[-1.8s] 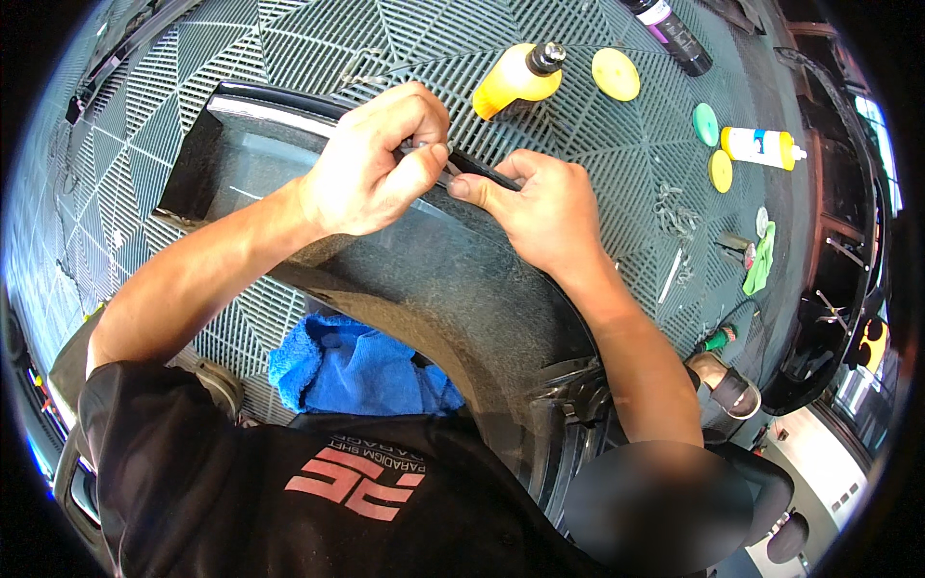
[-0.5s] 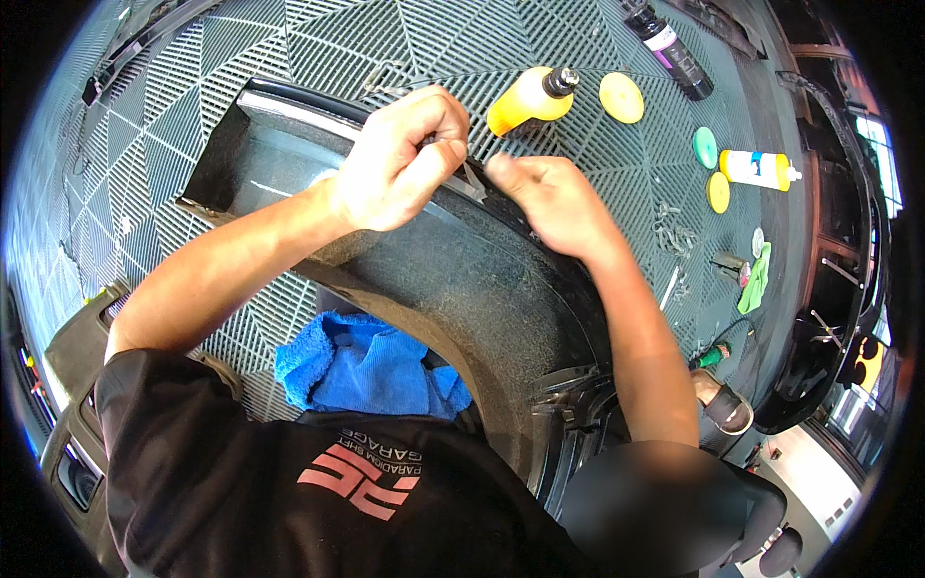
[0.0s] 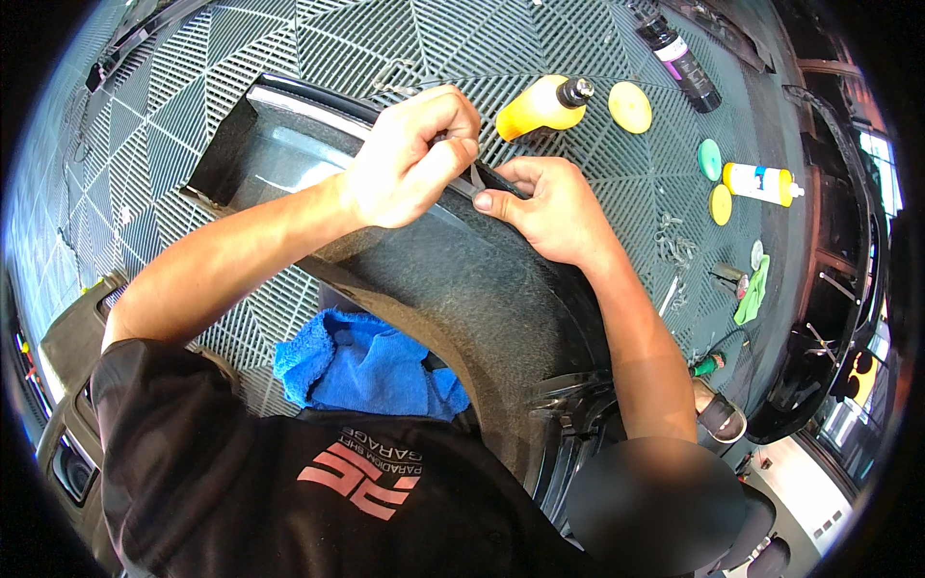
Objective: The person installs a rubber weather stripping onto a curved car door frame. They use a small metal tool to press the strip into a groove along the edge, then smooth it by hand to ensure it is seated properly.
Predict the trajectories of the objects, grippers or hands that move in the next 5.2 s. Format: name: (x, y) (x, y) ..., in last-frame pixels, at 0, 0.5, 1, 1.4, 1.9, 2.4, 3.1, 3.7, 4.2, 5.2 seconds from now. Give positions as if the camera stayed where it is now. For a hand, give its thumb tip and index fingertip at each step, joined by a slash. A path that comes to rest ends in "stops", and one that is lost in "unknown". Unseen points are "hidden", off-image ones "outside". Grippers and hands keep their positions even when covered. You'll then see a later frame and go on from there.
curved black car body panel: (470, 282) (474, 278) (469, 276) (468, 276) (472, 278) (461, 283) (470, 286) (474, 276) (460, 268) (454, 261)
thin silver-grey strip: (476, 176) (481, 177) (476, 172) (466, 172) (475, 172) (469, 180) (462, 168) (459, 186) (440, 175) (453, 171)
left hand: (463, 145)/(453, 148) (467, 142)/(457, 148) (468, 140)/(453, 151) (465, 138)/(454, 148) (468, 136)/(456, 148) (475, 133)/(463, 145) (458, 122)/(435, 132) (432, 189)/(415, 174) (408, 178)/(402, 171) (423, 172)/(419, 162)
right hand: (472, 203)/(489, 190) (478, 181)/(499, 189) (478, 200)/(483, 194) (468, 195)/(496, 196) (472, 183)/(498, 194) (470, 193)/(476, 173) (473, 211)/(476, 153) (476, 206)/(460, 175) (458, 192)/(469, 181) (463, 164)/(478, 173)

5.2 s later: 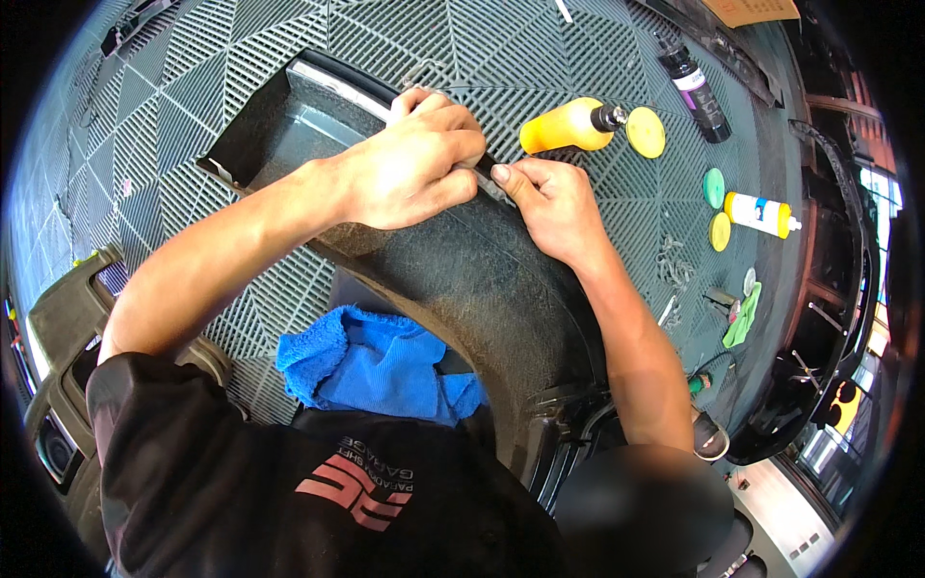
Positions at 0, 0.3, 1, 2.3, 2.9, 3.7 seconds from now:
left hand: (458, 177)/(453, 167) (458, 176)/(451, 166) (456, 174)/(458, 160) (464, 169)/(463, 153) (468, 167)/(470, 150) (472, 159)/(473, 151)
right hand: (494, 173)/(505, 183) (511, 191)/(503, 179) (491, 185)/(506, 182) (473, 176)/(513, 192) (476, 183)/(482, 167) (476, 187)/(476, 166)

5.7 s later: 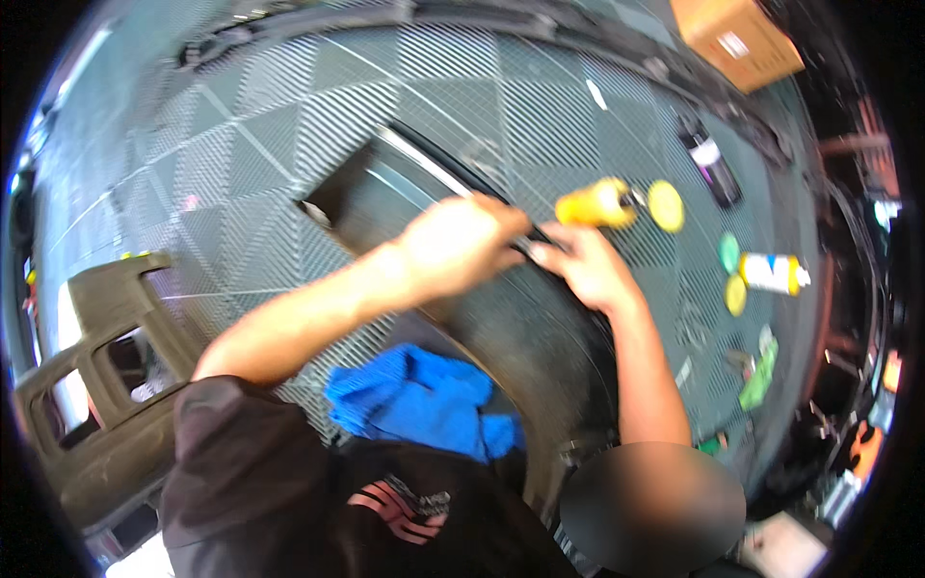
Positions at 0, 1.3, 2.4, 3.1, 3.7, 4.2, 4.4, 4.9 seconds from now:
curved black car body panel: (513, 318) (573, 334) (561, 332) (555, 333) stops
left hand: (511, 257)/(515, 228) (558, 252)/(550, 244) (558, 241)/(548, 233) stops
right hand: (533, 254)/(529, 244) (606, 306)/(598, 294) (596, 302)/(601, 271) (594, 290)/(609, 275) (596, 276)/(605, 279) (600, 291)/(595, 281) (596, 292)/(596, 282) (597, 275)/(605, 294)

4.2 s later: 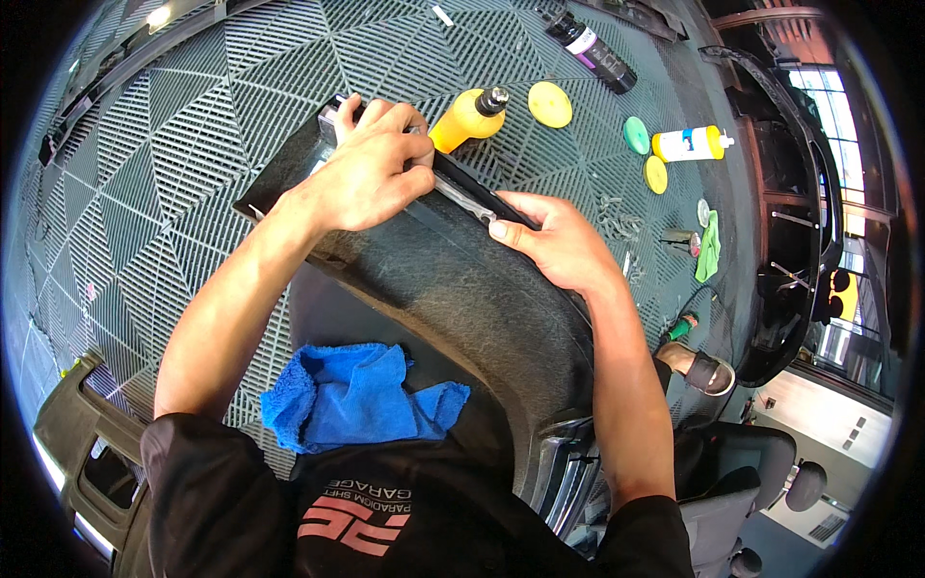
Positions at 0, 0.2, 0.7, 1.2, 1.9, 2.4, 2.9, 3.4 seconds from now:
thin silver-grey strip: (462, 199) (459, 199) (457, 201) (460, 199) (447, 195) (457, 197) (446, 190) (454, 189)
left hand: (420, 179)/(407, 178) (420, 179)/(407, 177) (420, 179)/(408, 176) (421, 180)/(409, 177) (418, 173)/(409, 170) (424, 178)/(412, 174) (424, 171)/(416, 166) (431, 166)/(416, 161)
right hand: (488, 220)/(483, 211) (487, 222)/(487, 210) (482, 203)/(502, 219) (478, 221)/(474, 209) (461, 200)/(490, 210) (471, 217)/(467, 199) (453, 200)/(484, 200) (451, 190)/(473, 184)

